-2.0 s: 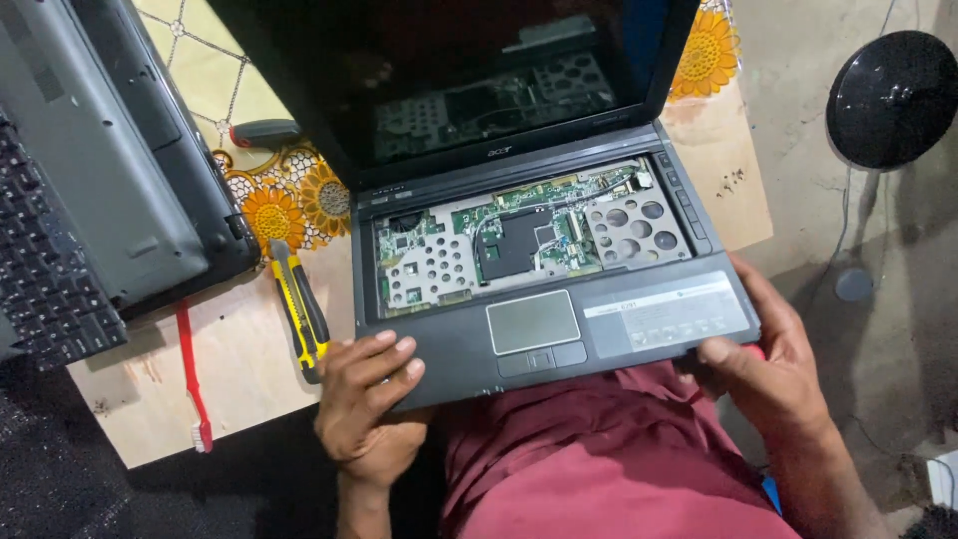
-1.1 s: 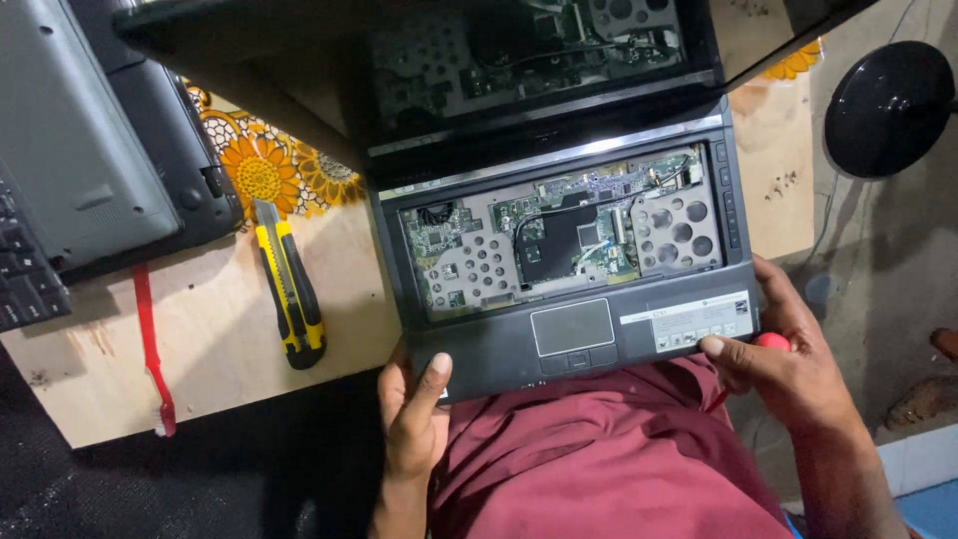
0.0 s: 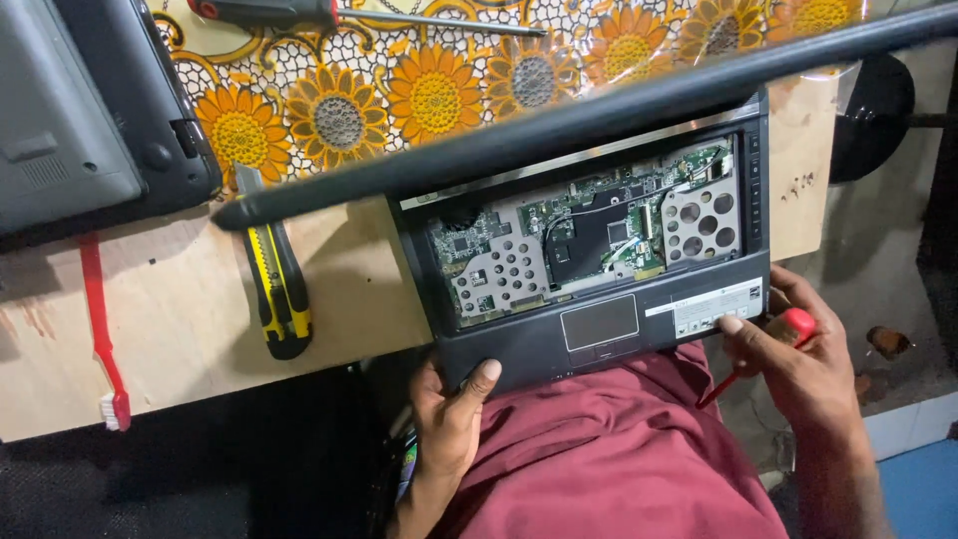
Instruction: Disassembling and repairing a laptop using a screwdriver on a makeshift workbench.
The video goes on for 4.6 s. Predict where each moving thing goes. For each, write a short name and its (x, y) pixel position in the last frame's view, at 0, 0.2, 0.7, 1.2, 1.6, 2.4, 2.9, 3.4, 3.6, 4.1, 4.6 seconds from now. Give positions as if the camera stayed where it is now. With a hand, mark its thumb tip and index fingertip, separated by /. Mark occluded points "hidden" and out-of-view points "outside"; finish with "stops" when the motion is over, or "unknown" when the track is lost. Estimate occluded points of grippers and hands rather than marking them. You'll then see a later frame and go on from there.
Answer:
open black Acer laptop: (584, 222) (587, 222) (586, 207) (587, 204) (585, 208) (589, 217) (590, 219) (586, 211) (583, 205) (577, 204) (572, 201)
red screwdriver with tan grip: (771, 341) (769, 338) (783, 340) (787, 342) (776, 340) (770, 339) (766, 340) (829, 342) (710, 281) (656, 221) (678, 230)
left hand: (492, 375)/(480, 342) (504, 378)/(495, 343) (473, 365)/(487, 331) (481, 367)/(486, 332) (483, 370)/(483, 339) (490, 371)/(488, 352) (489, 370)/(488, 337) (478, 368)/(474, 339) (475, 360)/(466, 329) (468, 359)/(456, 318) (462, 358)/(453, 325)
right hand: (735, 327)/(749, 268) (738, 320)/(753, 265) (748, 325)/(771, 262) (754, 328)/(779, 264) (741, 327)/(764, 264) (739, 325)/(763, 266) (735, 324)/(759, 266) (777, 300)/(797, 277) (640, 272)/(611, 239) (592, 238)/(568, 214) (609, 251)/(596, 242)

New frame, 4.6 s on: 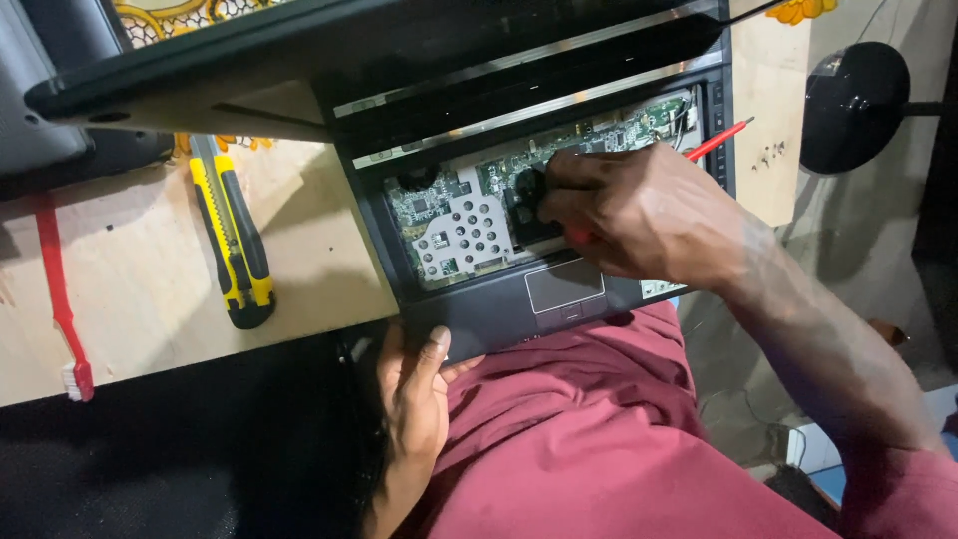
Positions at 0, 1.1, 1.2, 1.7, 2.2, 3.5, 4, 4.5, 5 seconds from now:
red screwdriver with tan grip: (644, 195) (724, 201) (760, 271) (879, 257) (720, 240) (790, 339) (580, 335) (548, 328) (536, 336)
left hand: (440, 339)/(430, 308) (451, 335)/(443, 318) (451, 333)/(443, 314) (455, 349)/(433, 359) (585, 272)/(595, 223) (513, 272)/(505, 240) (462, 284)/(414, 236) (468, 282)/(416, 232) (437, 294)/(392, 247)
right hand: (578, 221)/(564, 212) (653, 233)/(630, 195) (708, 298)/(700, 246) (819, 267)/(855, 216) (667, 232)/(654, 190) (736, 375)/(832, 324) (569, 371)/(645, 320) (549, 362)/(606, 307) (547, 368)/(610, 324)

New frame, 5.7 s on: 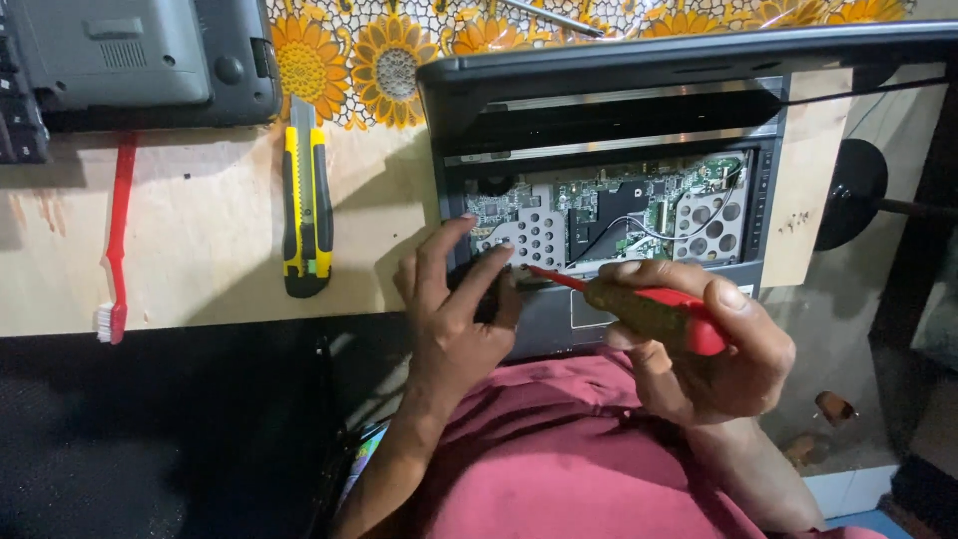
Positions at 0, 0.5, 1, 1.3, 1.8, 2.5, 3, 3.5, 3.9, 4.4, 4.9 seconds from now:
red screwdriver with tan grip: (636, 308) (637, 307) (658, 313) (646, 278) (619, 267) (592, 253) (567, 253) (578, 250) (588, 253) (604, 258) (595, 276)
left hand: (508, 279)/(512, 247) (515, 280)/(523, 248) (519, 285)/(524, 241) (524, 276)/(511, 216) (535, 265)/(505, 212) (511, 262)/(539, 218) (514, 248)/(521, 224) (518, 249)/(521, 210) (525, 242)/(541, 217) (522, 237)/(533, 205) (522, 243)/(527, 214)
right hand: (642, 343)/(725, 298) (635, 345)/(711, 299) (643, 352)/(728, 313) (645, 307)/(750, 273) (614, 295)/(693, 253) (597, 293)/(585, 278) (547, 309)/(530, 287) (556, 288)/(545, 263) (568, 309)/(587, 273) (574, 308)/(610, 243) (560, 321)/(560, 271)

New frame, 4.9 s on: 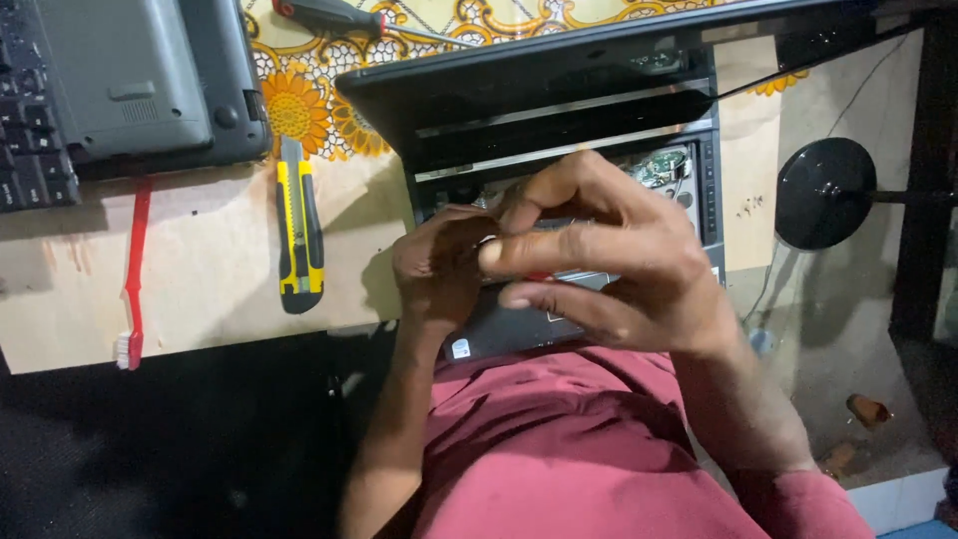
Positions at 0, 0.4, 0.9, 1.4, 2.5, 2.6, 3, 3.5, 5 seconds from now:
red screwdriver with tan grip: (527, 264) (518, 248) (521, 255) (509, 264) (497, 252) (473, 242) (493, 248) (466, 244) (587, 282)
left hand: (495, 256)/(494, 229) (486, 270)/(483, 238) (496, 268)/(490, 225) (480, 275)/(466, 218) (496, 268)/(478, 224) (499, 265)/(466, 218) (480, 269)/(483, 212) (523, 242)/(486, 228) (498, 254)/(488, 238)
right hand: (506, 305)/(494, 260) (512, 314)/(491, 283) (517, 295)/(508, 241) (556, 292)/(500, 258) (525, 287)/(488, 199) (501, 279)/(489, 207) (513, 275)/(496, 222) (588, 238)/(579, 236) (525, 255)/(516, 255)

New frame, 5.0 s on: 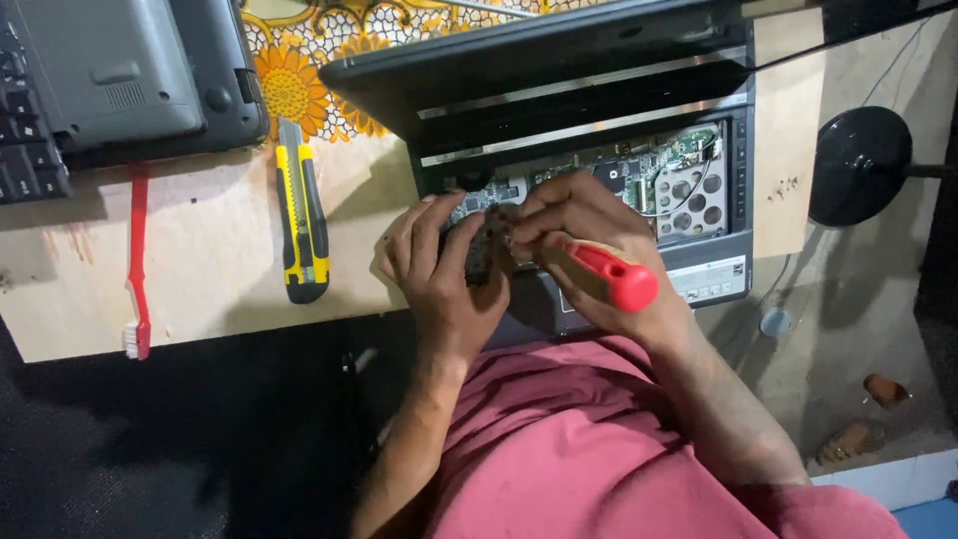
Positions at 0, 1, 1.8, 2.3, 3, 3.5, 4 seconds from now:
red screwdriver with tan grip: (596, 265) (631, 249) (561, 220) (556, 224) (674, 229) (740, 288) (725, 311)
left hand: (502, 235)/(491, 219) (491, 239)/(486, 221) (483, 223)/(499, 215) (486, 219)/(501, 222) (500, 216)/(499, 215) (514, 225)/(510, 226) (554, 257)/(551, 257)
right hand: (530, 236)/(520, 237) (524, 228)/(541, 215) (497, 230)/(494, 204) (499, 229)/(501, 218) (576, 218)/(589, 204) (639, 270)/(659, 255) (635, 290)/(658, 277)

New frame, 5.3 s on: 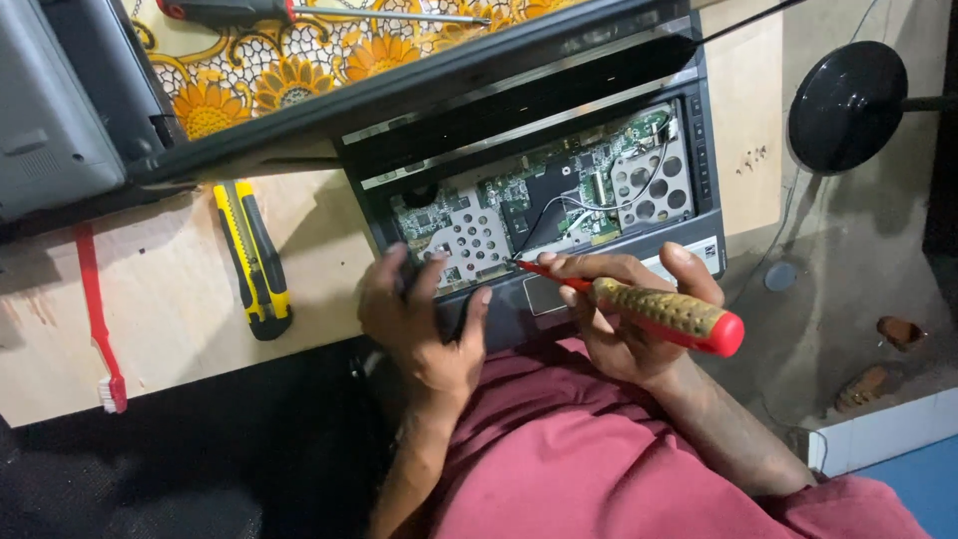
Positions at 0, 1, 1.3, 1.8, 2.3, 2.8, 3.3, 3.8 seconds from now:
red screwdriver with tan grip: (641, 305) (711, 300) (663, 294) (623, 297) (576, 318) (572, 327) (566, 326) (575, 322)
left hand: (498, 288)/(445, 251) (464, 333)/(455, 335) (461, 332)/(455, 323) (465, 333)/(461, 326) stops
right hand: (572, 288)/(662, 242) (631, 309)/(732, 287) (590, 302)/(639, 254) (571, 314)/(587, 269) (562, 340)/(631, 374) (604, 405)/(622, 379) (587, 404)/(621, 404) (592, 387)/(631, 386)

